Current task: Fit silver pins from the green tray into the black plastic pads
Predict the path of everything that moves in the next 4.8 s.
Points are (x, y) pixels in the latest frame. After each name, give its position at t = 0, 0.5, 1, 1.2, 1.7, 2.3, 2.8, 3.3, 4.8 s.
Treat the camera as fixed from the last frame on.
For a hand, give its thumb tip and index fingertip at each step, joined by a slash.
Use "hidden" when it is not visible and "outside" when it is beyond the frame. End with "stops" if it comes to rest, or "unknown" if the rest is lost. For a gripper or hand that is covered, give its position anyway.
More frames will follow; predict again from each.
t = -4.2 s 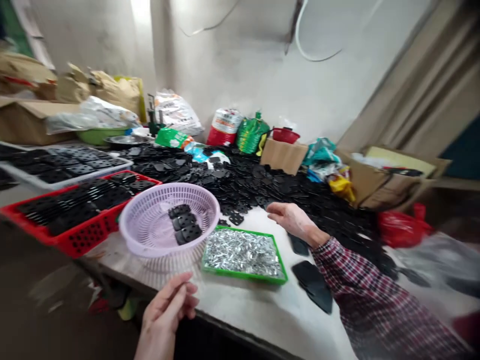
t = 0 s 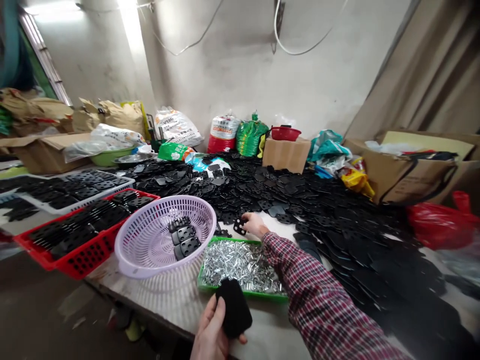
plain black plastic pad: (234, 308) (244, 310) (254, 323) (257, 331) (222, 303) (227, 305) (242, 307) (255, 307) (258, 320)
black plastic plate with holes: (241, 226) (245, 295) (254, 316) (258, 325) hidden hidden hidden hidden (260, 316)
left hand: (228, 297)/(230, 288) (230, 290)/(229, 277) (254, 312)/(252, 296) (258, 319)/(253, 302) (219, 294)/(218, 288) (223, 295)/(227, 290) (239, 297)/(243, 287) (254, 296)/(254, 285) (246, 305)/(252, 295)
right hand: (238, 221)/(240, 219) (250, 282)/(247, 271) (261, 300)/(256, 296) (265, 307)/(261, 310) (263, 270)/(260, 275) (256, 269)/(251, 277) (253, 280)/(253, 287) (265, 274)/(263, 279) (271, 286)/(264, 276)

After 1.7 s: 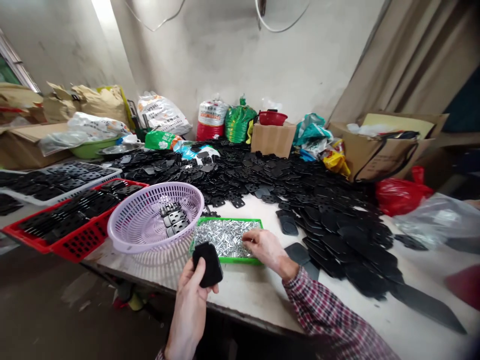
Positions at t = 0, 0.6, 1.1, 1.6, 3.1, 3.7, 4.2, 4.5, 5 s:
plain black plastic pad: (208, 265) (212, 266) (225, 266) (234, 264) (237, 274) (237, 299) (211, 280) (214, 272) (217, 273)
black plastic plate with holes: hidden hidden hidden hidden (238, 269) (232, 289) (207, 272) (209, 265) (214, 265)
left hand: (204, 257)/(205, 254) (207, 258)/(212, 255) (222, 258)/(226, 252) (233, 256)/(235, 249) (227, 263)/(233, 257) (218, 296)/(227, 277) (200, 269)/(205, 257) (216, 263)/(208, 248) (216, 263)/(211, 250)
right hand: (245, 239)/(243, 243) (240, 240)/(236, 246) (233, 245)/(233, 250) (243, 238)/(241, 243) (247, 247)/(243, 241) (241, 264)/(232, 261) (223, 246)/(222, 251) (233, 242)/(229, 246) (230, 243)/(228, 247)

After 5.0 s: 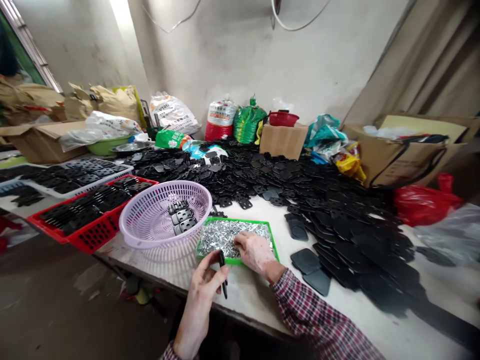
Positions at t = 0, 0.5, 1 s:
plain black plastic pad: (223, 274) (220, 275) (236, 269)
black plastic plate with holes: (221, 266) (217, 267) (233, 261)
left hand: (223, 265)/(218, 251) (221, 265)/(217, 251) (243, 262)/(232, 243)

